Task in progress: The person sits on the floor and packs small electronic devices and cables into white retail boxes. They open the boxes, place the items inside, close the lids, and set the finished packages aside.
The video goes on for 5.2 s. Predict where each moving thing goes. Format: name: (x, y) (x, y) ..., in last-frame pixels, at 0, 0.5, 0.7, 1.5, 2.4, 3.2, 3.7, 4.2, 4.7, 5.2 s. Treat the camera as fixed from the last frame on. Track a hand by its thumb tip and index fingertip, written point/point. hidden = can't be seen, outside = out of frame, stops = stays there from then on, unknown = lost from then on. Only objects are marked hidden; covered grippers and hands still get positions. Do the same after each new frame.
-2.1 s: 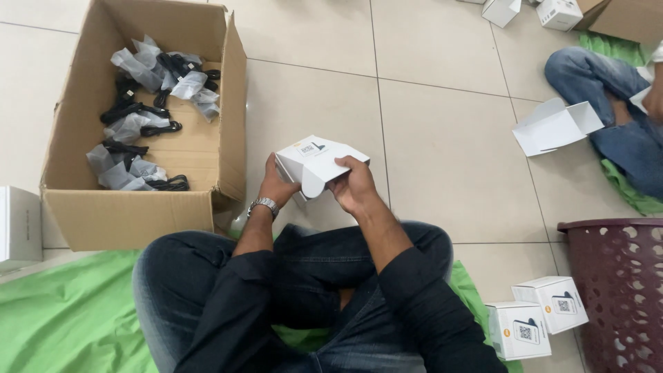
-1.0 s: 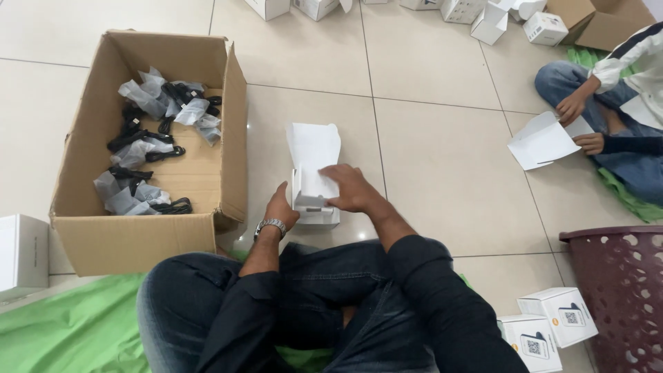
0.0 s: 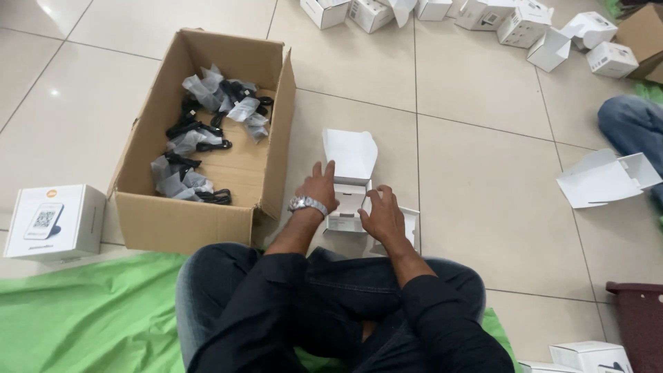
coiled black cable: (212, 146) (212, 146) (235, 142) (338, 152) (360, 207) hidden hidden hidden (351, 210) (351, 210)
plastic-wrapped power adapter: (191, 141) (191, 141) (216, 147) (336, 174) (377, 195) (364, 203) (362, 204) (368, 206) (365, 203) (368, 197)
left hand: (336, 204)/(332, 162) (220, 154)/(220, 148) (228, 153)/(234, 143) (331, 161)/(325, 153) (346, 205)/(349, 191) (352, 212)/(361, 195) (352, 205)/(355, 194) (357, 201)/(358, 194) (358, 198)/(357, 194) (368, 187)/(373, 176)
right hand: (360, 214)/(368, 196) (333, 194)/(334, 181) (324, 189)/(324, 179) (343, 190)/(342, 161) (370, 206)/(376, 195) (357, 208)/(364, 188) (356, 217)/(361, 194) (359, 211)/(370, 198) (376, 200)/(375, 199) (378, 209)/(373, 188)

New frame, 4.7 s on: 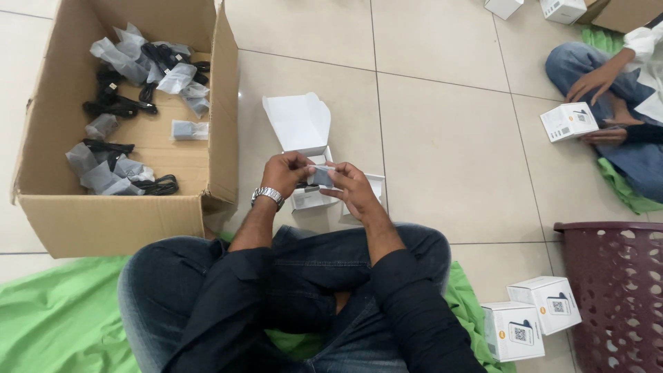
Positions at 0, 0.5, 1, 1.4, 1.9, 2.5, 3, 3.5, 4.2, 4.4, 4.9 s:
white cardboard insert: (373, 192) (373, 192) (373, 192) (373, 192) (373, 192) (373, 192) (373, 192) (359, 198) (301, 178) stops
coiled black cable: (305, 185) (305, 185) (305, 185) (305, 185) (307, 184) (300, 182) (297, 181) (292, 178) hidden hidden hidden
plastic-wrapped power adapter: (321, 175) (321, 169) (326, 183) (321, 177) (317, 182) (306, 179) (304, 177) (304, 176) hidden hidden hidden
left hand: (312, 171)/(311, 167) (319, 158)/(323, 146) (310, 150)/(313, 142) (312, 178)/(309, 174) (303, 183)/(299, 166) (291, 190)/(291, 181) (285, 187)/(285, 186) (284, 185)/(287, 172) (299, 162)/(291, 150) (297, 164)/(287, 157) (297, 166)/(284, 159)
right hand: (331, 171)/(331, 170) (333, 182)/(327, 159) (328, 177)/(328, 169) (328, 176)/(331, 170) (321, 193)/(313, 165) (317, 187)/(311, 173) (311, 186)/(311, 174) (354, 183)/(383, 156) (312, 195)/(291, 152) (314, 194)/(292, 155) (315, 194)/(294, 157)

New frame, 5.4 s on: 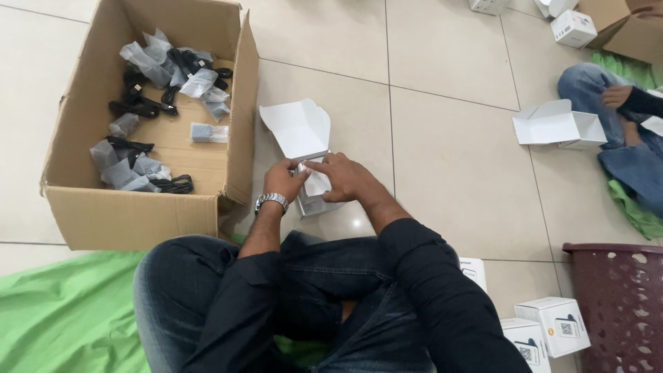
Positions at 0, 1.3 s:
left hand: (309, 172)/(298, 165) (297, 186)/(299, 176)
right hand: (326, 198)/(305, 164) (339, 190)/(322, 174)

